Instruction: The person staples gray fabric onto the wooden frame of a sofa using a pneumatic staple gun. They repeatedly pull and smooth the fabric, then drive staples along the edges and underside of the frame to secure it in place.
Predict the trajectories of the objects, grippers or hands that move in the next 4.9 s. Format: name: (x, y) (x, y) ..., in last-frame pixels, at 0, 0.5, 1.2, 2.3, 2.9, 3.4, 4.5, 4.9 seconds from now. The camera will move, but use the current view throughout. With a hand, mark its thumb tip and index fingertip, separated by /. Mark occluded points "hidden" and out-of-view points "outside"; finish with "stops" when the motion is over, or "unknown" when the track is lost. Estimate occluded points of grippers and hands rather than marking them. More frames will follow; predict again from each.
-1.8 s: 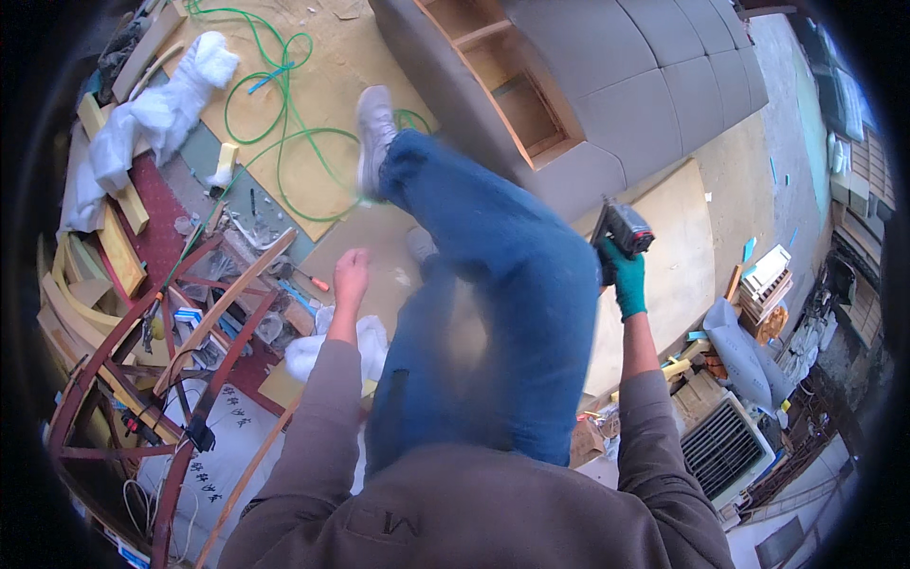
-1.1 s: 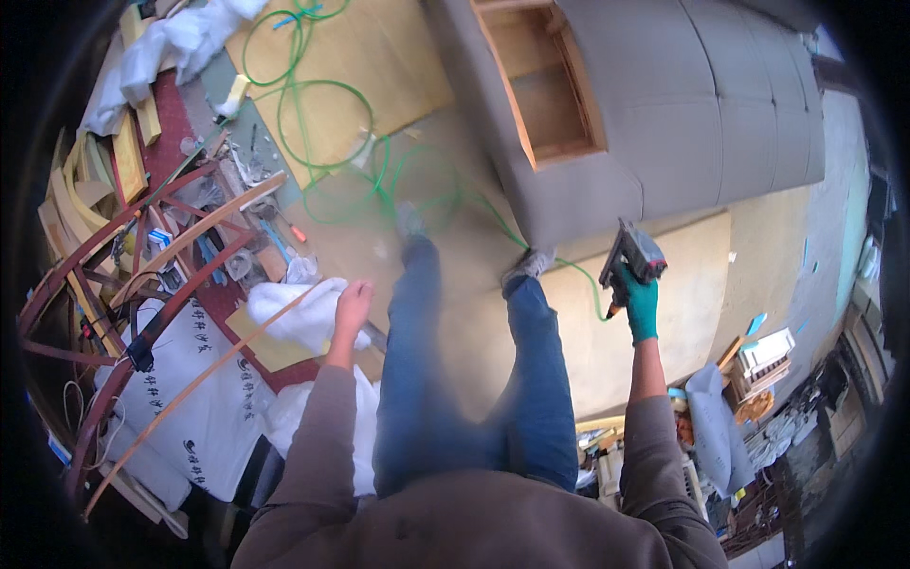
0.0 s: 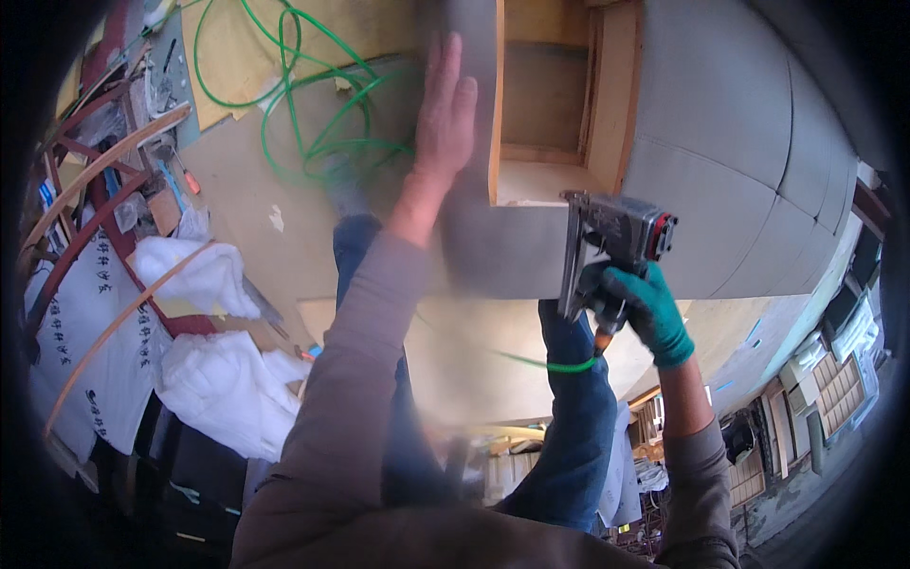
pneumatic staple gun: (611, 245) (556, 82) (586, 86) (566, 151) (525, 210) (520, 207) (545, 284) (558, 290)
left hand: (470, 86)/(454, 41) (495, 92)/(486, 50) (480, 142)/(470, 96) (491, 173)/(486, 134) (489, 192)/(482, 148) (481, 193)/(476, 151) (508, 196)/(498, 189) (510, 206)/(501, 194)
right hand: (608, 275)/(592, 265) (563, 113)/(562, 81) (589, 121)/(587, 91) (570, 181)/(571, 156) (546, 225)/(553, 210) (542, 216)/(546, 202) (525, 308)/(526, 303) (533, 311)/(533, 313)

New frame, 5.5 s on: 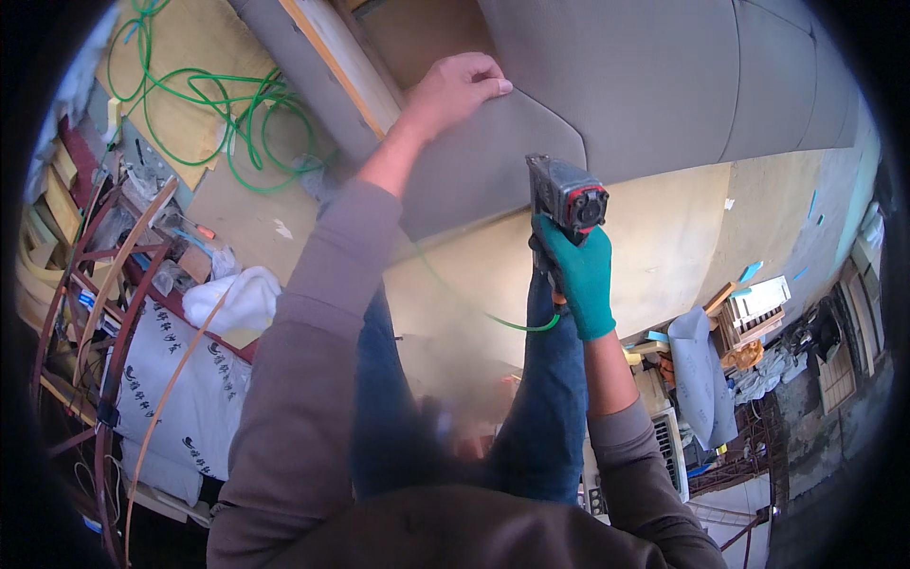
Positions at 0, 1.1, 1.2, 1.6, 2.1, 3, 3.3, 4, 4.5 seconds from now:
pneumatic staple gun: (567, 203) (537, 135) (536, 134) (543, 140) (532, 87) (547, 87) (543, 75) (530, 73) (627, 64)
left hand: (506, 87)/(497, 88) (511, 91)/(501, 89) (491, 102)/(480, 97) (456, 108)/(448, 107) (464, 107)/(460, 109) (497, 92)/(498, 93) (499, 92)/(500, 92) (431, 122)/(425, 113) (403, 131)/(399, 130)
right hand: (542, 225)/(541, 227) (515, 160)/(519, 160) (516, 161)/(520, 162) (524, 153)/(523, 158) (521, 42)/(526, 86) (537, 41)/(538, 66) (514, 23)/(523, 60) (504, 34)/(516, 66) (662, 56)/(653, 50)

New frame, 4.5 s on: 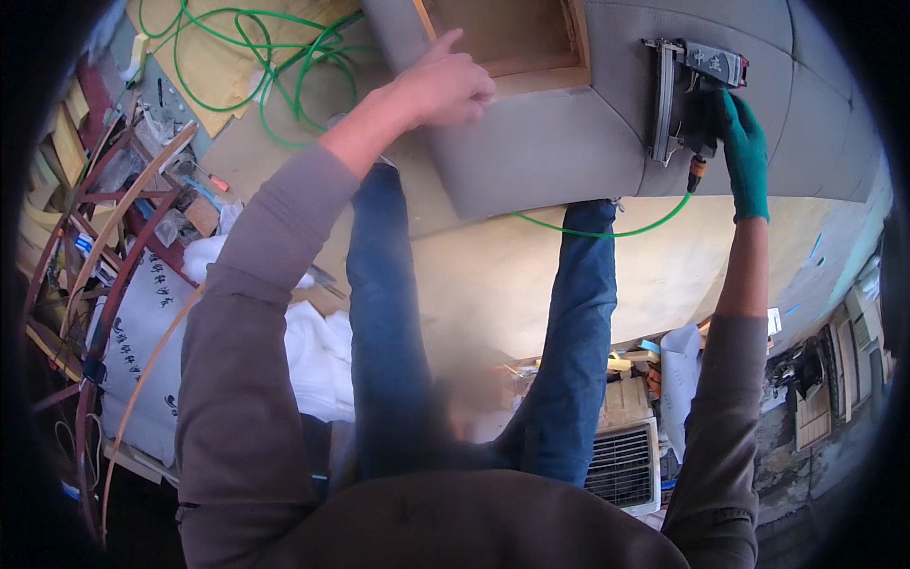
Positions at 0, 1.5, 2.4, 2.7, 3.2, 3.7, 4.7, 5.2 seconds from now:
pneumatic staple gun: (691, 94) (693, 94) (693, 94) (693, 94) (691, 89) (655, 79) (507, 81) (657, 206)
left hand: (471, 109)/(467, 107) (485, 72)/(485, 66) (511, 148)/(505, 109) (494, 128)/(500, 114) (470, 111)/(492, 102) (474, 117)/(493, 99) (495, 113)/(510, 105) (495, 114)/(494, 112)
right hand: (725, 96)/(715, 86) (511, 99)/(511, 95) (514, 95)/(507, 84) (537, 67)/(534, 48) (697, 103)/(710, 93) (705, 67)/(667, 55) (502, 20)/(520, 68) (664, 205)/(651, 191)

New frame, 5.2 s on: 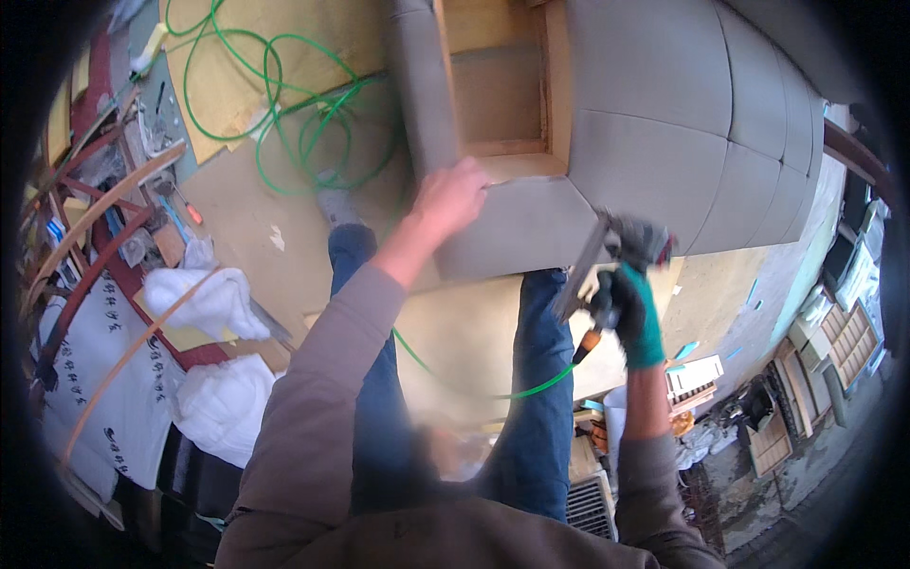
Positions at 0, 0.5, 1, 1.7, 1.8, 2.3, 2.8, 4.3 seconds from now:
pneumatic staple gun: (616, 266) (553, 286) (507, 280) hidden hidden hidden (741, 426) hidden
gray upholstered sofa section: (619, 135) (619, 135) (619, 135) (619, 135) (619, 135) (607, 157) (866, 157) hidden
left hand: (481, 192)/(480, 190) (510, 188)/(489, 183) (516, 183)/(485, 188) (542, 202)/(500, 208) (550, 207)/(507, 214) (563, 237)/(544, 209) (658, 453)/(741, 393) unknown
right hand: (615, 268)/(604, 258) (550, 275)/(543, 268) (531, 251)/(524, 243) (546, 239)/(535, 229) (546, 243)/(534, 232) (573, 256)/(557, 241) (720, 254)/(692, 212) (769, 101)/(747, 96)

